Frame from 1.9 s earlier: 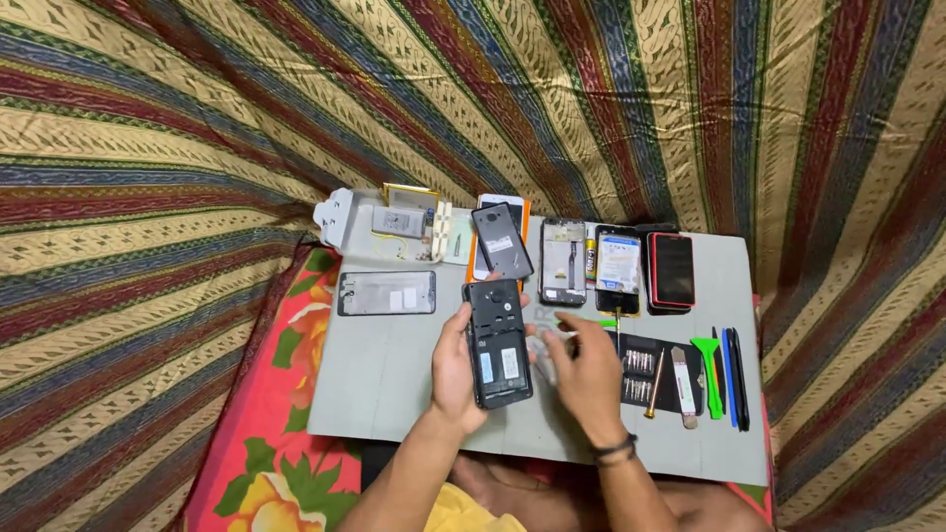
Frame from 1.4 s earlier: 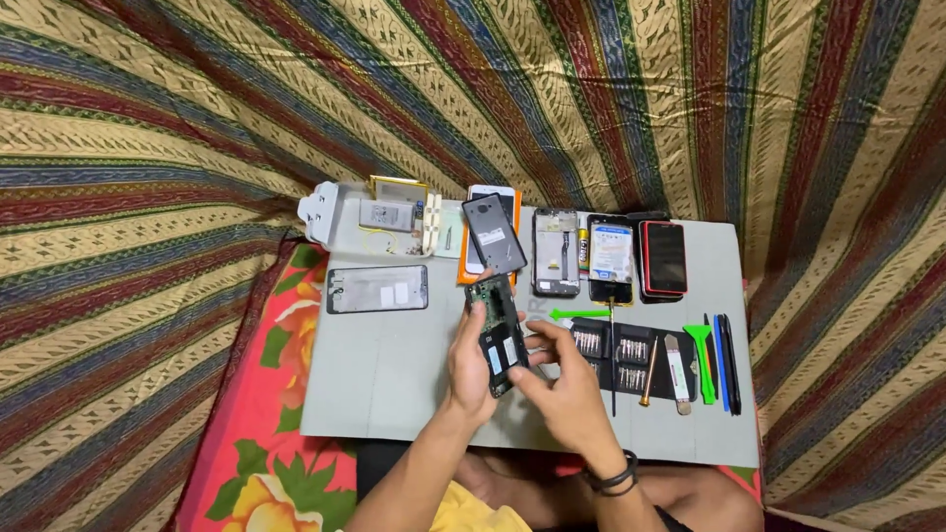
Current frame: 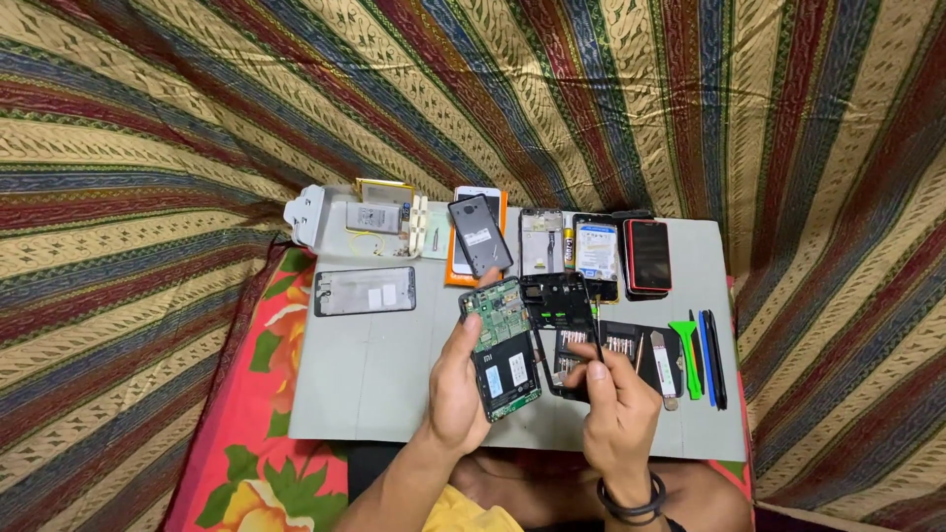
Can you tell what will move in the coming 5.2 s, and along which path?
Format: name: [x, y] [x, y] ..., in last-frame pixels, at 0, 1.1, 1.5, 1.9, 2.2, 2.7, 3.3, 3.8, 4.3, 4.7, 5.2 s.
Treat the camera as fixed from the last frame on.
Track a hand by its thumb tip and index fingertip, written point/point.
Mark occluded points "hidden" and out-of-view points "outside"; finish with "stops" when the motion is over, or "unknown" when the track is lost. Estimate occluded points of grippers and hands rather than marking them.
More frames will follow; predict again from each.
opened phone body with green circuit board: [501, 349] [490, 359] [488, 359] [495, 364] [509, 371] [514, 354] [514, 336] [511, 358] [504, 364] [501, 363] [495, 348]
black plastic phone midframe: [563, 334] [539, 344] [534, 346] [522, 366] [537, 370] [538, 347] [532, 333] [521, 355] [512, 356] [511, 358] [564, 375]
left hand: [476, 319]/[499, 271] [482, 334]/[494, 279] [482, 335]/[494, 280] [492, 337]/[507, 284] [512, 358]/[529, 298] [532, 358]/[533, 299] [533, 350]/[534, 300] [521, 358]/[538, 308] [498, 335]/[522, 294] [487, 329]/[511, 288] [459, 299]/[493, 264]
right hand: [595, 366]/[574, 346] [558, 393]/[541, 381] [551, 397]/[534, 385] [535, 384]/[538, 366] [553, 339]/[553, 309] [552, 336]/[540, 303] [529, 356]/[538, 298] [550, 339]/[552, 313] [552, 319]/[543, 310] [551, 321]/[541, 308] [610, 330]/[599, 325]

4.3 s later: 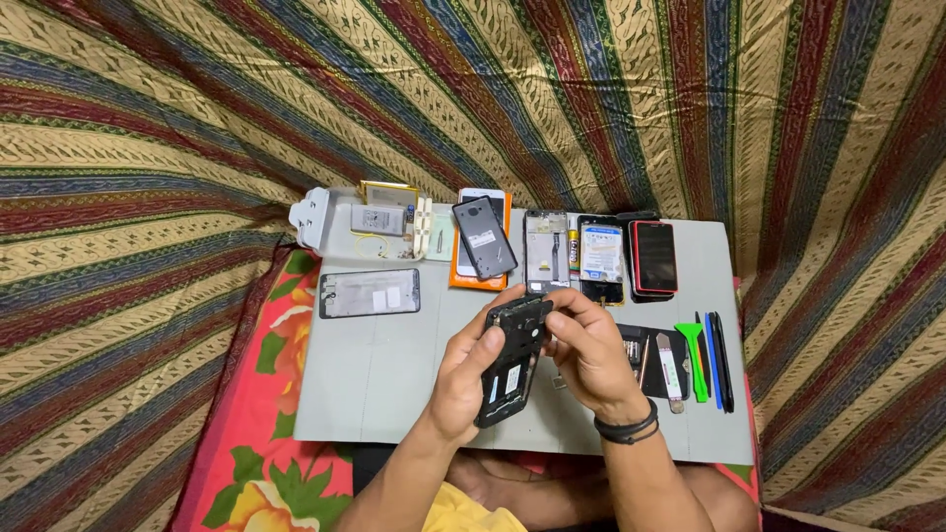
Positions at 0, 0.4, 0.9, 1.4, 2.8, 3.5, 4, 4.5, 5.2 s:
opened phone body with green circuit board: [507, 365] [504, 363] [498, 349] [444, 340] [411, 353] stops
black plastic phone midframe: [514, 356] [514, 358] [568, 376] [616, 315] [558, 300] [527, 300] stops
left hand: [501, 336]/[524, 294] [490, 329]/[514, 288] [462, 300]/[495, 264] [432, 310]/[443, 304] [476, 332]/[497, 286] [513, 342]/[509, 288] [514, 346]/[512, 293] [511, 342]/[512, 290] [512, 335]/[512, 289]
right hand: [555, 319]/[546, 310] [554, 322]/[544, 308] [613, 330]/[602, 325] [626, 358]/[631, 372] [562, 368]/[571, 371] [559, 365]/[556, 350] [562, 352]/[560, 353] [560, 353]/[555, 350] [563, 351]/[553, 343]

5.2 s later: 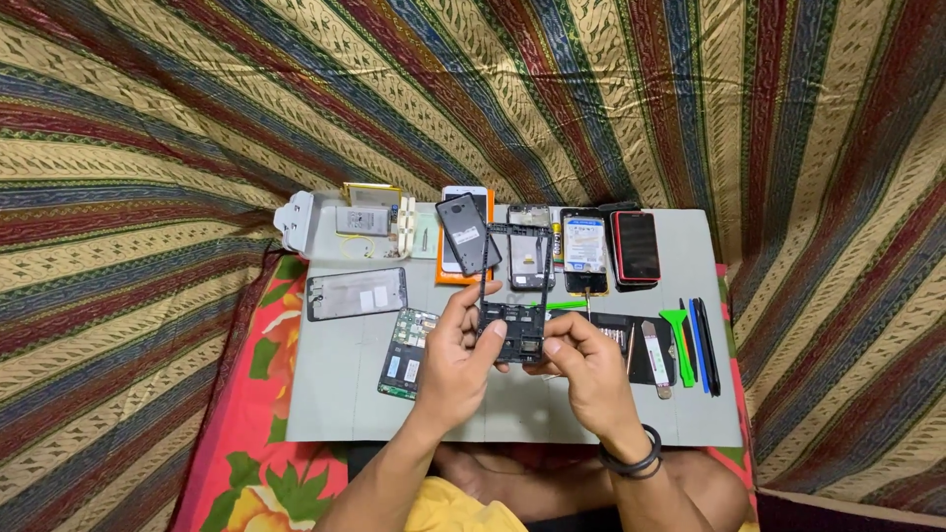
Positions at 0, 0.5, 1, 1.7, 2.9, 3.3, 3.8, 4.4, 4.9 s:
black plastic phone midframe: [516, 296] [537, 286] [520, 276] [526, 296] [508, 289] [504, 291] [502, 288] stops
thin blue-handled paintbrush: hidden hidden hidden [595, 345] [598, 335] [622, 355] [612, 353] [583, 351] [584, 355]
left hand: [499, 331]/[497, 286] [495, 330]/[496, 291] [495, 315]/[494, 293] [503, 326]/[501, 309] [476, 325]/[481, 302] [473, 324]/[477, 303] [472, 325]/[469, 297] stops
right hand: [551, 345]/[541, 338] [559, 332]/[557, 331] [597, 311]/[592, 305] [594, 350]/[606, 346] [600, 347]/[609, 328] [622, 334]/[605, 319] [585, 344]/[576, 336] [556, 344]/[548, 334] [555, 341]/[554, 327]

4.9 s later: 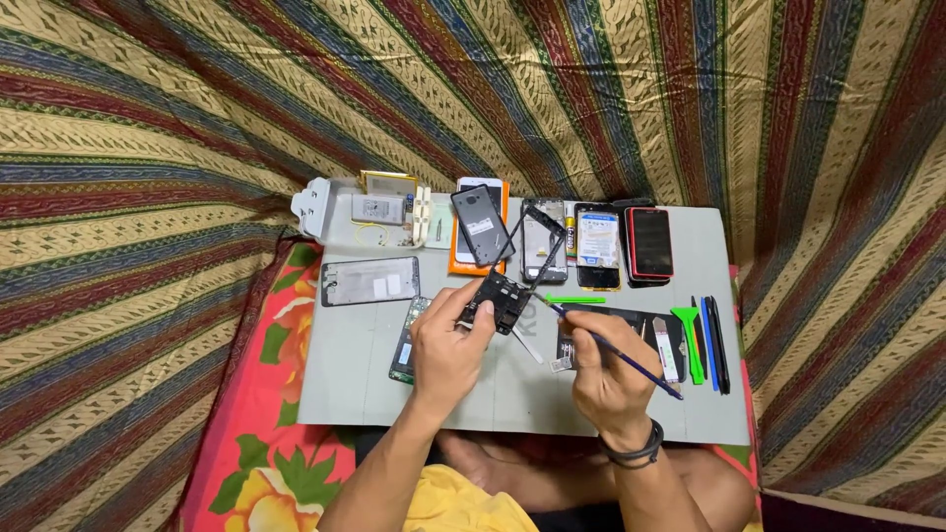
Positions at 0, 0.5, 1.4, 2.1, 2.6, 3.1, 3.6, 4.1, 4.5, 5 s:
black plastic phone midframe: [514, 275] [520, 272] [518, 273] [525, 274] [528, 276] [532, 284] stops
thin blue-handled paintbrush: [603, 343] [591, 342] [626, 319] [635, 315] [644, 317] [650, 294] [650, 296] [644, 290] [658, 305] [633, 323]
left hand: [486, 309]/[486, 282] [492, 310]/[490, 282] [486, 303]/[488, 277] [490, 303]/[495, 280] [490, 305]/[495, 282] [496, 313]/[500, 288] stops
right hand: [574, 328]/[573, 314] [565, 325]/[564, 314] [598, 301]/[580, 294] [610, 290]/[595, 282] [614, 296]/[596, 296] [624, 270]/[605, 263] [628, 279]/[608, 269] [621, 269]/[604, 263] [618, 278]/[596, 272] [596, 294]/[578, 292]

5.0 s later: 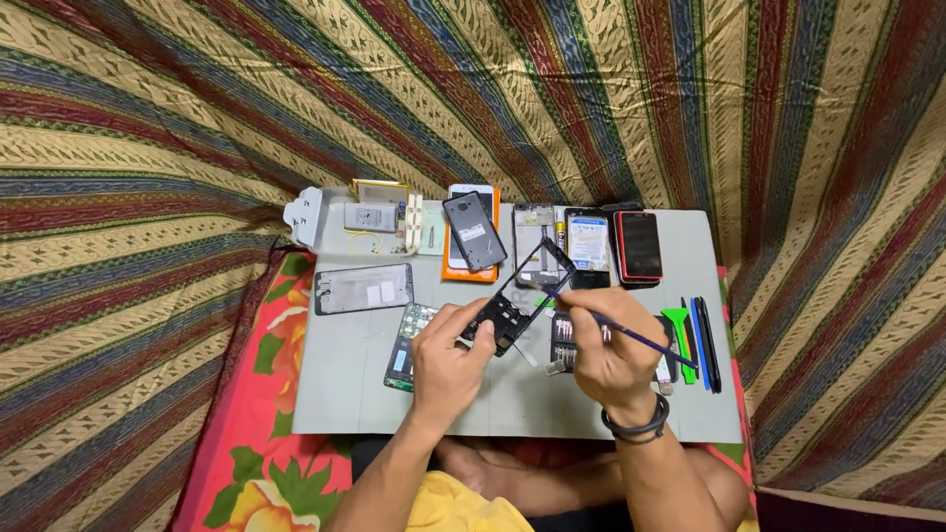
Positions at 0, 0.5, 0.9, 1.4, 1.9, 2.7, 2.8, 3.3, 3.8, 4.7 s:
thin blue-handled paintbrush: [615, 327] [604, 329] [596, 332] [585, 340] [572, 342] [573, 345] [566, 352] [571, 352] [562, 343] [576, 334]
right hand: [579, 300]/[561, 299] [573, 307]/[555, 303] [566, 311]/[546, 308] [560, 323]/[540, 321] [550, 327]/[529, 324] [542, 332]/[536, 318] [531, 344]/[522, 331] [540, 337]/[533, 324] [537, 335]/[530, 328] [554, 326]/[545, 321]

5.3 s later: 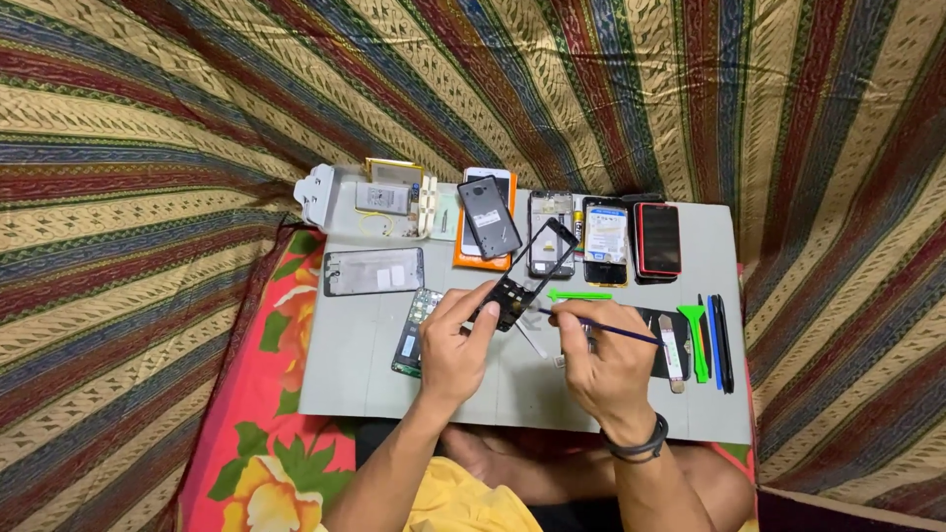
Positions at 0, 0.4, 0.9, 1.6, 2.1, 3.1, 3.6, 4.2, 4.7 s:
thin blue-handled paintbrush: [588, 322] [565, 356] [582, 342] [592, 347] [595, 344] [621, 329] [602, 340] [594, 339] [594, 344]
right hand: [572, 314]/[554, 316] [535, 342]/[527, 335] [555, 335]/[547, 326] [568, 334]/[558, 322] [567, 334]/[559, 323] [597, 311]/[575, 304] [578, 327]/[555, 319] [572, 328]/[551, 326] [567, 338]/[556, 332]

